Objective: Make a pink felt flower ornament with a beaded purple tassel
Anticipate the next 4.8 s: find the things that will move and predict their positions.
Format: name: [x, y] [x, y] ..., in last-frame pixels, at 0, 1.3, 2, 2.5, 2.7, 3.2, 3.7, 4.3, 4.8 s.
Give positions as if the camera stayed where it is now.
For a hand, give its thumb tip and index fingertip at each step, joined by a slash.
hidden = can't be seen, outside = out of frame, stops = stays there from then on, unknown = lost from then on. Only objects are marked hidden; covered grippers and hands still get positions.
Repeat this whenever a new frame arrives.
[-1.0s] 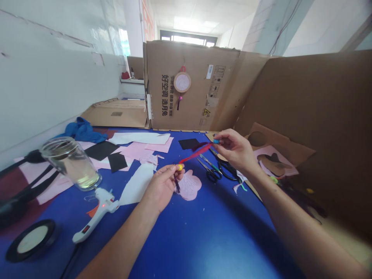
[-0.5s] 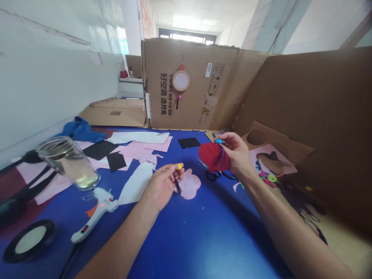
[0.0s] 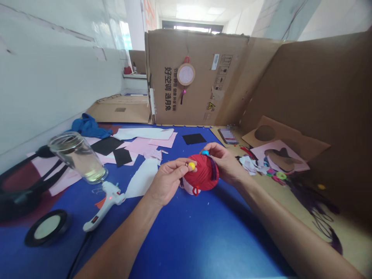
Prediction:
red yarn disc ornament with blue bead: [202, 172] [201, 172] [192, 159] [189, 158] [194, 167] [189, 167] [193, 166] [196, 170] [213, 132]
purple tassel with yellow bead: [191, 167] [191, 166] [176, 158] [174, 157] [179, 159] [169, 157] [176, 159] [185, 165] [183, 163]
left hand: [192, 168]/[192, 169] [190, 166]/[189, 168] [170, 155]/[170, 154] [169, 154]/[169, 156] [175, 157]/[173, 160] [166, 155]/[162, 158] [171, 156]/[169, 159] [181, 164]/[179, 166] [183, 161]/[180, 164]
right hand: [204, 156]/[206, 151] [210, 148]/[203, 150] [206, 151]/[198, 153] [201, 157]/[201, 153] [203, 157]/[205, 154] [202, 160]/[204, 157] [204, 157]/[205, 155] [203, 154]/[205, 153] [213, 134]/[217, 130]

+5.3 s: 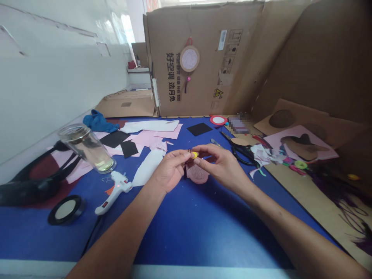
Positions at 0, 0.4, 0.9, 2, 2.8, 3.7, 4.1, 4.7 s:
purple tassel with yellow bead: [194, 156] [198, 157] [199, 155] [206, 158] [200, 160] stops
left hand: [193, 154]/[193, 155] [197, 156]/[195, 158] [199, 157]/[197, 159] [198, 162]/[199, 168] [194, 164]/[199, 160] [193, 160]/[196, 161] [194, 160]/[198, 163] [197, 161]/[199, 163]
right hand: [193, 158]/[191, 152] [197, 158]/[195, 156] [200, 155]/[200, 153] [199, 158]/[200, 161] [200, 158]/[203, 162] [199, 158]/[197, 155] [199, 159]/[199, 161] [201, 159]/[202, 163]

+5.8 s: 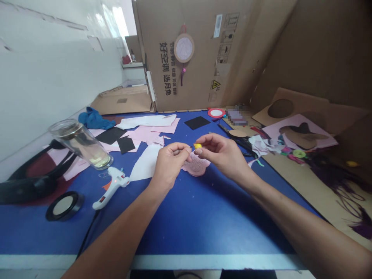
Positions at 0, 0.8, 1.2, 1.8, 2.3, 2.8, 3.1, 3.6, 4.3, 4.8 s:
purple tassel with yellow bead: [198, 146] [196, 148] [195, 149] [195, 149] [196, 149] [196, 149] [196, 151] [195, 153] [194, 153] [197, 154]
left hand: [192, 150]/[191, 151] [191, 152]/[192, 154] [190, 151]/[192, 155] [190, 151]/[191, 156] [192, 151]/[195, 153] [194, 151]/[196, 151] [194, 151]/[195, 152] [194, 151]/[195, 153] [197, 156]/[196, 153] [196, 158]/[196, 157]
right hand: [193, 151]/[197, 144] [193, 150]/[193, 145] [193, 150]/[192, 147] [191, 151]/[192, 149] [192, 152]/[192, 149] [193, 154]/[194, 145] [193, 154]/[194, 150] [193, 152]/[193, 152] [195, 149]/[196, 153] [198, 145]/[199, 149]

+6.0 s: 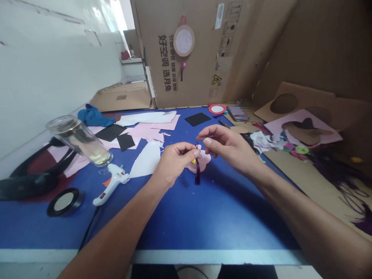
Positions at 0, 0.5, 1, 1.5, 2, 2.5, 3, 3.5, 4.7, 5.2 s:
purple tassel with yellow bead: [196, 164] [190, 154] [192, 154] [191, 155] [195, 157] [195, 158] [187, 153] [189, 153] [197, 154] [198, 153]
left hand: [203, 150]/[199, 154] [197, 145]/[191, 148] [198, 145]/[190, 146] [191, 142]/[186, 142] [184, 138]/[181, 140] [192, 144]/[189, 145] [188, 140]/[186, 143] [192, 142]/[190, 146] [187, 143]/[185, 146] [188, 141]/[185, 143]
right hand: [201, 140]/[200, 138] [192, 152]/[192, 143] [189, 157]/[190, 149] [189, 158]/[195, 154] [192, 154]/[196, 155] [191, 154]/[196, 156] [196, 144]/[197, 141] [186, 157]/[192, 150] stops

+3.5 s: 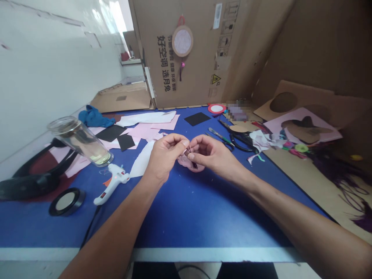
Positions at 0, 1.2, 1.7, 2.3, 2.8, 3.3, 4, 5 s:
purple tassel with yellow bead: [188, 153] [196, 153] [196, 153] [194, 157] [196, 157] [198, 158] [199, 160] [213, 152]
left hand: [190, 141]/[188, 145] [185, 142]/[184, 145] [186, 140]/[183, 142] [188, 142]/[185, 145] [188, 141]/[186, 141] [190, 141]/[190, 139] [193, 145]/[191, 143] [192, 166]/[198, 162]
right hand: [184, 156]/[191, 149] [187, 156]/[192, 149] [186, 156]/[191, 150] [188, 154]/[193, 156] [193, 153]/[195, 156] [191, 152]/[197, 156] [192, 153]/[196, 159] [205, 148]/[208, 150]

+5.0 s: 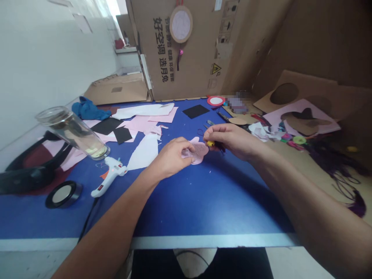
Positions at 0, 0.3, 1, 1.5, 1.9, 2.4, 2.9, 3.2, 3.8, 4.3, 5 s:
purple tassel with yellow bead: [211, 144] [210, 147] [210, 147] [211, 146] [211, 146] [215, 171] [210, 172] [208, 171] stops
left hand: [190, 158]/[195, 155] [191, 164]/[197, 161] [190, 161]/[195, 162] [188, 157]/[193, 162] [188, 157]/[193, 162] [189, 157]/[194, 161] [190, 158]/[195, 162] stops
right hand: [203, 140]/[206, 142] [203, 142]/[205, 145] [204, 144]/[205, 146] [206, 142]/[206, 144] [204, 144]/[207, 145] [209, 168]/[211, 169] [205, 168]/[208, 171] stops

